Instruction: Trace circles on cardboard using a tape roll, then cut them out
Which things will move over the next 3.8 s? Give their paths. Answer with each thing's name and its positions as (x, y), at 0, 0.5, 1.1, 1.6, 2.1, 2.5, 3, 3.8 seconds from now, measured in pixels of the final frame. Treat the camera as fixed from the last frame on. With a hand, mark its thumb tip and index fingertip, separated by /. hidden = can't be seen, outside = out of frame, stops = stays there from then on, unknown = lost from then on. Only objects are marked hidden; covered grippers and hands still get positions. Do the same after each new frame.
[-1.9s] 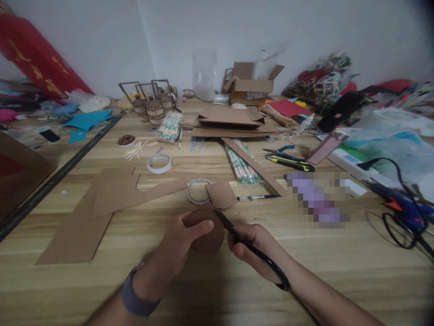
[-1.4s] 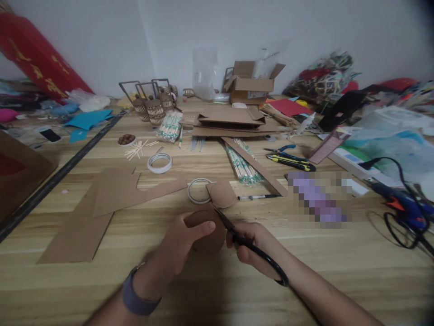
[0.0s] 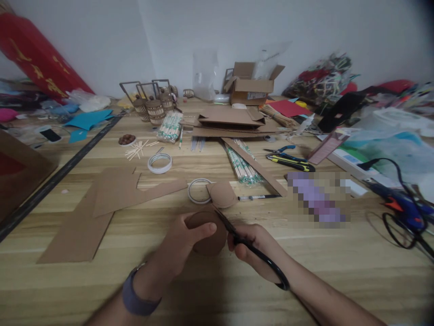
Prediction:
brown cardboard circle: (207, 233) (206, 232) (212, 234) (206, 229) (206, 231) (212, 236) (215, 239) (214, 241)
black scissors: (249, 246) (247, 245) (258, 233) (259, 229) (259, 244) (253, 246) (254, 247) (256, 250)
left hand: (218, 226)/(216, 219) (219, 225)/(217, 218) (223, 225)/(223, 220) (219, 222)/(217, 213) (218, 221)/(215, 214) (224, 230)/(222, 224) (226, 234)/(225, 226) (227, 233)/(224, 228)
right hand: (236, 251)/(237, 254) (231, 248)/(238, 252) (230, 226)/(232, 225) (232, 223)/(233, 221) (230, 247)/(245, 253) (227, 253)/(237, 252) (227, 259)/(224, 248) (230, 267)/(219, 249)

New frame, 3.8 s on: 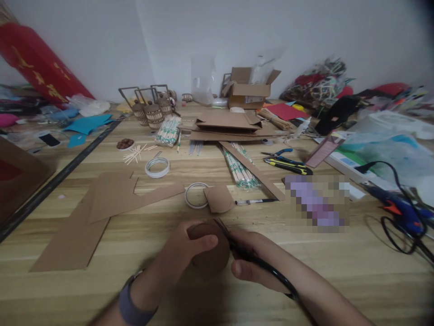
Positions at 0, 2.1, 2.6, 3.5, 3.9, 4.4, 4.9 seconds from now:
brown cardboard circle: (209, 247) hidden (212, 225) (212, 232) stops
black scissors: (251, 256) (256, 239) (250, 243) stops
left hand: (222, 239)/(220, 234) (223, 236)/(207, 210) (223, 215)/(218, 210) (224, 219)/(217, 214) stops
right hand: (224, 275)/(215, 255) (234, 227)/(241, 245) (229, 242)/(224, 238) (241, 248)/(233, 248) (240, 248)/(231, 248) (239, 246)/(235, 250) (238, 246)/(234, 251)

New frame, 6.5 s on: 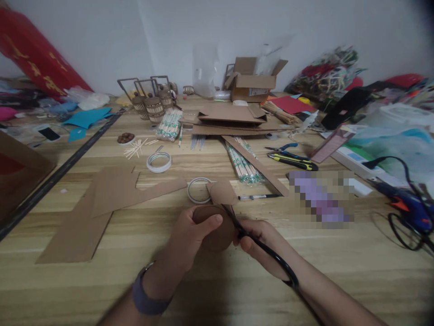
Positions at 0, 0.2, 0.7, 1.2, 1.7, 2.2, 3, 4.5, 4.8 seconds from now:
brown cardboard circle: (214, 227) (213, 228) (212, 229) (214, 231) (216, 232) (215, 233) (216, 235) stops
left hand: (224, 216)/(218, 212) (223, 216)/(217, 212) (222, 216)/(218, 211) (224, 220)/(220, 215) (226, 222)/(221, 217) (226, 224)/(221, 218) (228, 229)/(226, 222) (227, 223)/(224, 221) (228, 224)/(224, 222)
right hand: (241, 239)/(244, 248) (240, 241)/(243, 249) (238, 243)/(246, 250) (245, 250)/(237, 247) (244, 250)/(244, 249) (241, 246)/(244, 249) (249, 252)/(247, 249) (239, 263)/(242, 254) (233, 263)/(238, 254)

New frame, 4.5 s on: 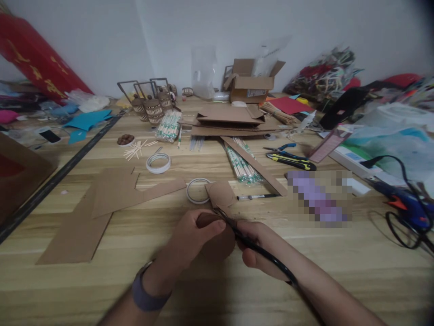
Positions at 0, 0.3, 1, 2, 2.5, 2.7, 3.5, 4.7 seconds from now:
brown cardboard circle: (216, 236) (216, 236) (216, 237) (193, 203) (222, 228) (215, 221) (216, 221) (218, 227)
black scissors: (252, 245) (252, 245) (252, 247) (255, 239) (268, 227) (267, 223) (256, 236) (259, 241)
left hand: (226, 222)/(223, 220) (226, 223)/(223, 221) (226, 224)/(223, 222) (200, 194)/(198, 195) (229, 220)/(227, 215) (224, 212)/(222, 208) (225, 216)/(219, 208) (228, 219)/(226, 215)
right hand: (236, 261)/(240, 253) (231, 261)/(237, 253) (240, 254)/(240, 252) (239, 246)/(226, 237) (241, 214)/(243, 216) (240, 211)/(243, 211) (229, 237)/(239, 239) (227, 250)/(230, 242)

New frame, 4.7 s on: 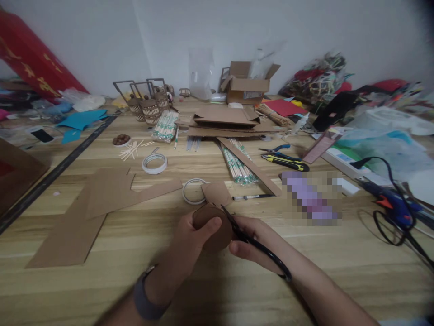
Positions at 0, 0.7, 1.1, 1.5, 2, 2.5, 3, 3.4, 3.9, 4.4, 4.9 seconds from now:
left hand: (223, 219)/(221, 216) (225, 220)/(223, 219) (224, 221)/(223, 220) (225, 223)/(227, 223) (227, 223)/(227, 222) (225, 221)/(226, 222) (225, 223)/(226, 222) (225, 224)/(226, 224) (225, 223)/(226, 221) (228, 226)/(227, 226) (227, 229)/(227, 226)
right hand: (221, 250)/(225, 242) (233, 244)/(234, 248) (236, 246)/(242, 249) (240, 257)/(235, 249) (236, 249)/(243, 249) (236, 244)/(243, 249) (241, 250)/(245, 250) (243, 245)/(247, 251) (244, 247)/(239, 252) (246, 254)/(242, 249) (242, 250)/(241, 251)

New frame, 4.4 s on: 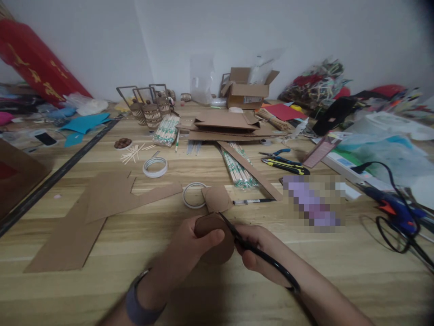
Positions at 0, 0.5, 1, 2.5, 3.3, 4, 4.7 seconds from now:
left hand: (227, 231)/(227, 231) (227, 234)/(227, 231) (227, 233)/(226, 230) (229, 237)/(228, 231) (229, 236)/(228, 233) (229, 237)/(228, 234) (230, 241)/(228, 240)
right hand: (246, 260)/(242, 255) (242, 256)/(241, 257) (236, 264)/(237, 256) (241, 261)/(240, 257) (241, 259)/(245, 258) (240, 259)/(240, 261) (227, 271)/(240, 260)

